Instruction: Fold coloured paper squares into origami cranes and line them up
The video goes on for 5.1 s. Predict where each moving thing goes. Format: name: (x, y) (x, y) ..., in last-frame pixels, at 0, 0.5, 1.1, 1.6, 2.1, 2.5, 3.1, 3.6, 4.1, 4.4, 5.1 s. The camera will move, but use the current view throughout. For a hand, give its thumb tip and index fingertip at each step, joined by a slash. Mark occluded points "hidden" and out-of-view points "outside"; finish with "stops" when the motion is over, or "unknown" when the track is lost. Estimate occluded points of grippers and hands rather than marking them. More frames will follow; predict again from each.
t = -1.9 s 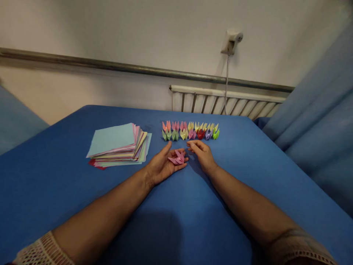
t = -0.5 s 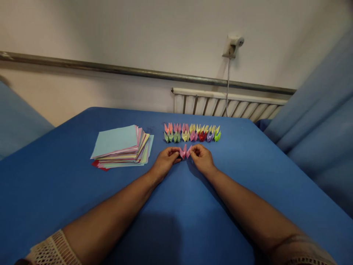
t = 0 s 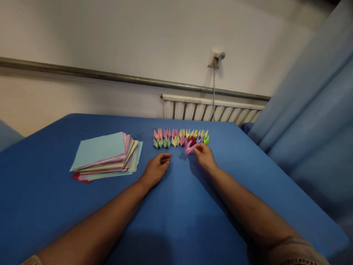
pink origami crane: (190, 149) (202, 140) (211, 133) (212, 132) (212, 133) (213, 135) stops
light blue paper square: (100, 149) (100, 149) (100, 149) (100, 149) (100, 149) (100, 149) (100, 149) (103, 147) (104, 144) (105, 142) (107, 143)
left hand: (172, 162)/(172, 157) (173, 161)/(173, 158) (174, 161)/(173, 159) (174, 162)/(174, 160) (174, 162)/(174, 160) (173, 162)/(173, 160) (134, 149)/(132, 142) (115, 158)/(111, 157) (114, 153)/(104, 159) (110, 153)/(108, 156) (110, 151)/(109, 153)

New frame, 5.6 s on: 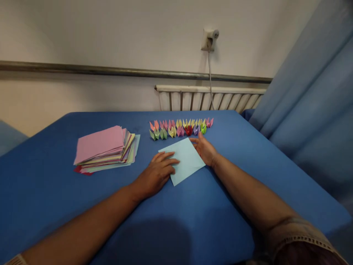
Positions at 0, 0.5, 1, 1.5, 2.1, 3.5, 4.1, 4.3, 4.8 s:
light blue paper square: (183, 160) (178, 158) (177, 160) (177, 161) (178, 162) (173, 157) (175, 151) stops
left hand: (170, 173)/(175, 177) (160, 156)/(157, 143) (164, 181)/(177, 170) (169, 189)/(179, 175) (169, 167)/(170, 161) (164, 159)/(163, 161) (161, 157)/(161, 150) (157, 155)/(158, 149) (175, 176)/(179, 161)
right hand: (198, 133)/(187, 141) (186, 148)/(187, 141) (186, 155)/(183, 141) (185, 154)/(184, 140) (181, 159)/(176, 149) (180, 156)/(185, 161) (184, 151)/(186, 154) (186, 153)/(184, 151) (183, 156)/(180, 149)

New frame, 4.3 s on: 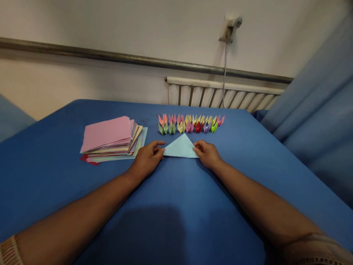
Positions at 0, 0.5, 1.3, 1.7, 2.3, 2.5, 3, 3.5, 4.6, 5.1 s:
left hand: (165, 150)/(166, 143) (183, 172)/(187, 157) (180, 166)/(178, 149) (186, 173)/(187, 154) (185, 174)/(185, 154) (180, 167)/(175, 149) (199, 156)/(194, 143) (182, 171)/(175, 147) (185, 179)/(182, 153) (180, 170)/(176, 147)
right hand: (194, 149)/(193, 148) (192, 152)/(189, 145) (191, 165)/(192, 160) (202, 165)/(204, 162) (177, 158)/(184, 145) (179, 162)/(188, 145) (182, 161)/(185, 144) (179, 162)/(188, 146) (173, 169)/(179, 149) (177, 162)/(185, 143)

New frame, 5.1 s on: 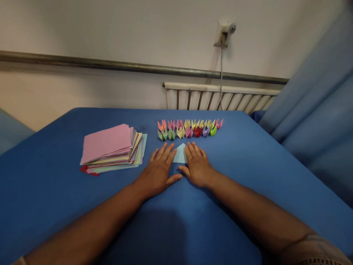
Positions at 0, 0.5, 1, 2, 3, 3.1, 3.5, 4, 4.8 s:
left hand: (182, 177)/(177, 153) (180, 174)/(173, 153) (180, 172)/(176, 154) (170, 169)/(175, 169) (172, 164)/(174, 160) (173, 162)/(173, 157) (169, 160)/(170, 152) (170, 161)/(171, 152) (171, 162)/(172, 156)
right hand: (178, 168)/(185, 149) (185, 159)/(189, 147) (189, 155)/(191, 147) (192, 148)/(190, 144) (192, 154)/(189, 156) (190, 161)/(189, 157) (190, 157)/(193, 147) (188, 160)/(191, 152) (187, 160)/(195, 153)

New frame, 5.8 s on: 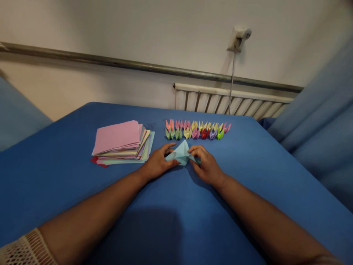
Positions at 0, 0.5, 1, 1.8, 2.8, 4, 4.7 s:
light blue paper square: (181, 154) (186, 155) (188, 161) (190, 159) stops
left hand: (180, 162)/(178, 144) (180, 160)/(180, 159) (180, 161)/(181, 162) (183, 161)/(181, 162) (177, 157)/(176, 156) (191, 175)/(184, 151) (191, 186)/(193, 162)
right hand: (193, 161)/(191, 159) (190, 163)/(192, 145) (192, 156)/(192, 157) (194, 152)/(196, 157) (196, 151)/(199, 155) (194, 153)/(195, 153) (192, 182)/(194, 164)

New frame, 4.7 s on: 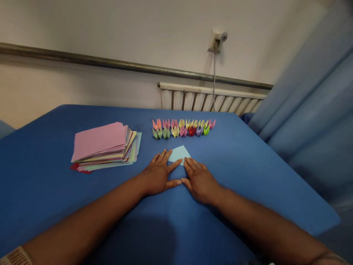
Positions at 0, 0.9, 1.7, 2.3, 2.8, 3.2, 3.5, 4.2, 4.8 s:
left hand: (181, 183)/(182, 160) (173, 177)/(166, 155) (178, 184)/(177, 159) (173, 171)/(164, 149) (173, 172)/(165, 152) (179, 185)/(180, 160) (172, 169)/(166, 150) (175, 174)/(168, 154) (173, 184)/(168, 165)
right hand: (182, 179)/(183, 162) (180, 156)/(180, 158) (183, 151)/(183, 157) (186, 163)/(194, 171) (186, 160)/(193, 170) (179, 153)/(179, 155) (183, 150)/(183, 152) (183, 148)/(184, 149) (179, 160)/(178, 152)

